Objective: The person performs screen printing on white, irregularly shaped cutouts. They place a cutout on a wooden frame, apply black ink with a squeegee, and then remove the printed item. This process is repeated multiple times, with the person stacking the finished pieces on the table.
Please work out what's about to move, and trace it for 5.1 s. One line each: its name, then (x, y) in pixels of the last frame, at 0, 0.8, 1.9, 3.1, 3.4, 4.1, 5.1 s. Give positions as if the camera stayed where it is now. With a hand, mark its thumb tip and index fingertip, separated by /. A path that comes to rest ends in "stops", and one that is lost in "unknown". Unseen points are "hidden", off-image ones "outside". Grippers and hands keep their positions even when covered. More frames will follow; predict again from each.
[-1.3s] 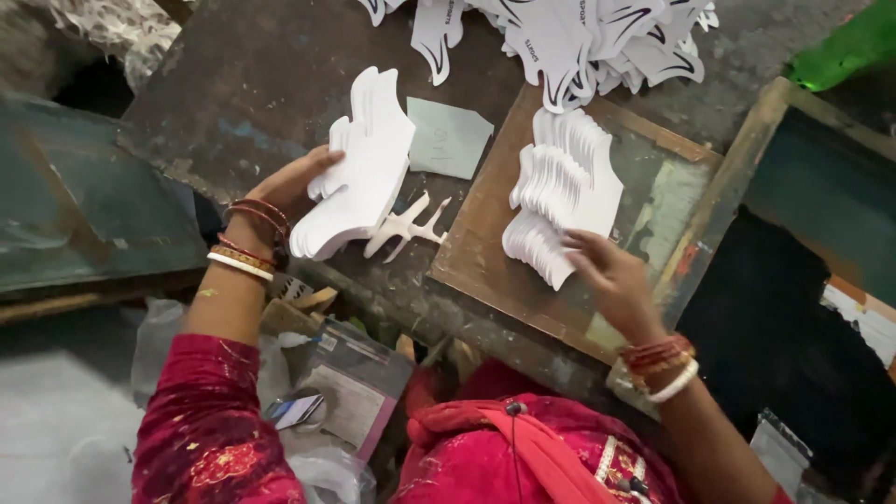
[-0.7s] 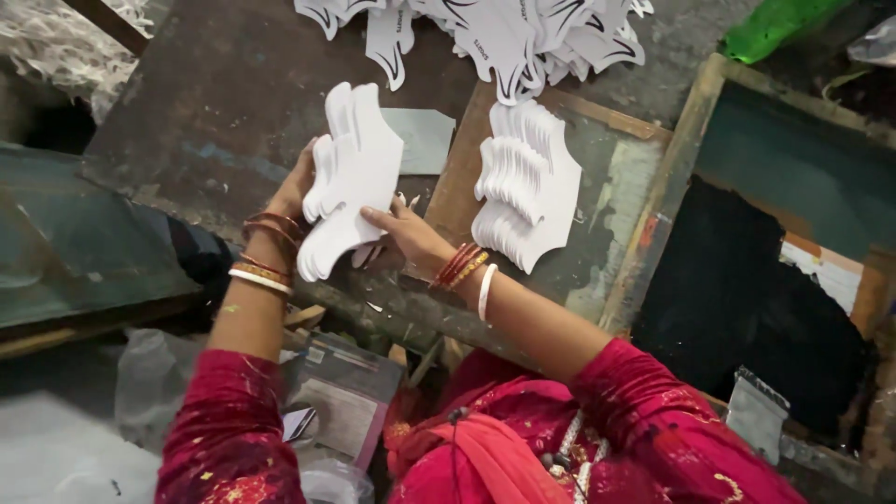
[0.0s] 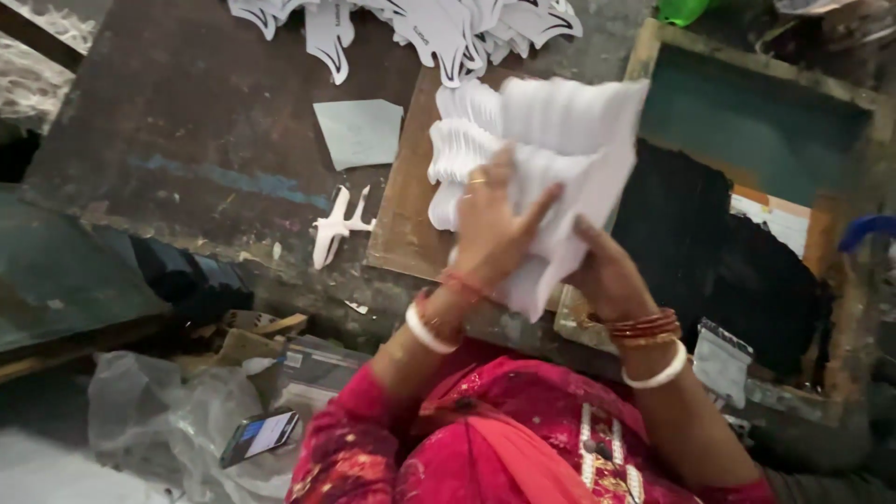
stack of blank white cutouts: (560, 182) (523, 192) (482, 197) stops
large bunch of printed white cutouts: (483, 22) (483, 22) (483, 22) outside outside outside (240, 50)
left hand: (558, 189)/(502, 143) (547, 203)/(532, 154) (491, 87)/(469, 70) outside outside outside (280, 226)/(245, 203)
right hand: (578, 221)/(551, 209) (548, 214)/(556, 208) (564, 124)/(574, 105) outside outside outside outside

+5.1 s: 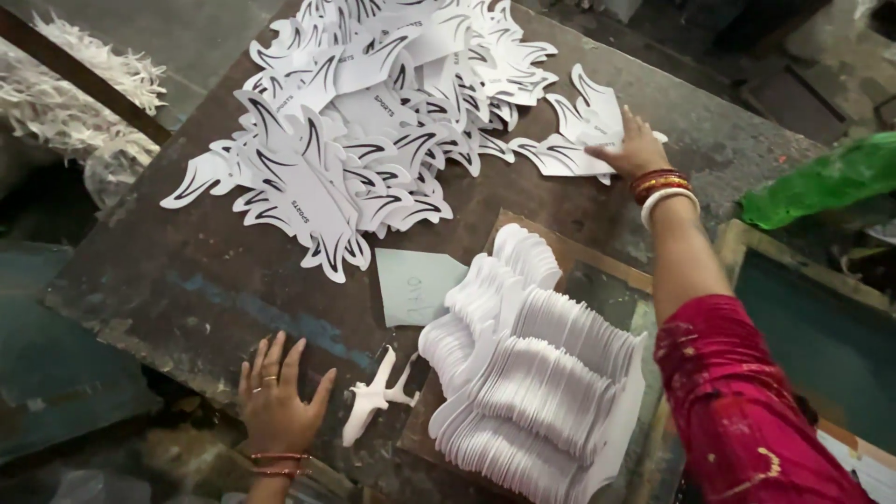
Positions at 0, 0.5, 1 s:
small bunch of printed white cutouts: (588, 134) (554, 155) (456, 49)
left hand: (330, 373)/(298, 340) (330, 363)/(308, 344) (348, 382)/(325, 364)
right hand: (590, 148)/(629, 101) (556, 164)/(577, 113) (493, 15)/outside

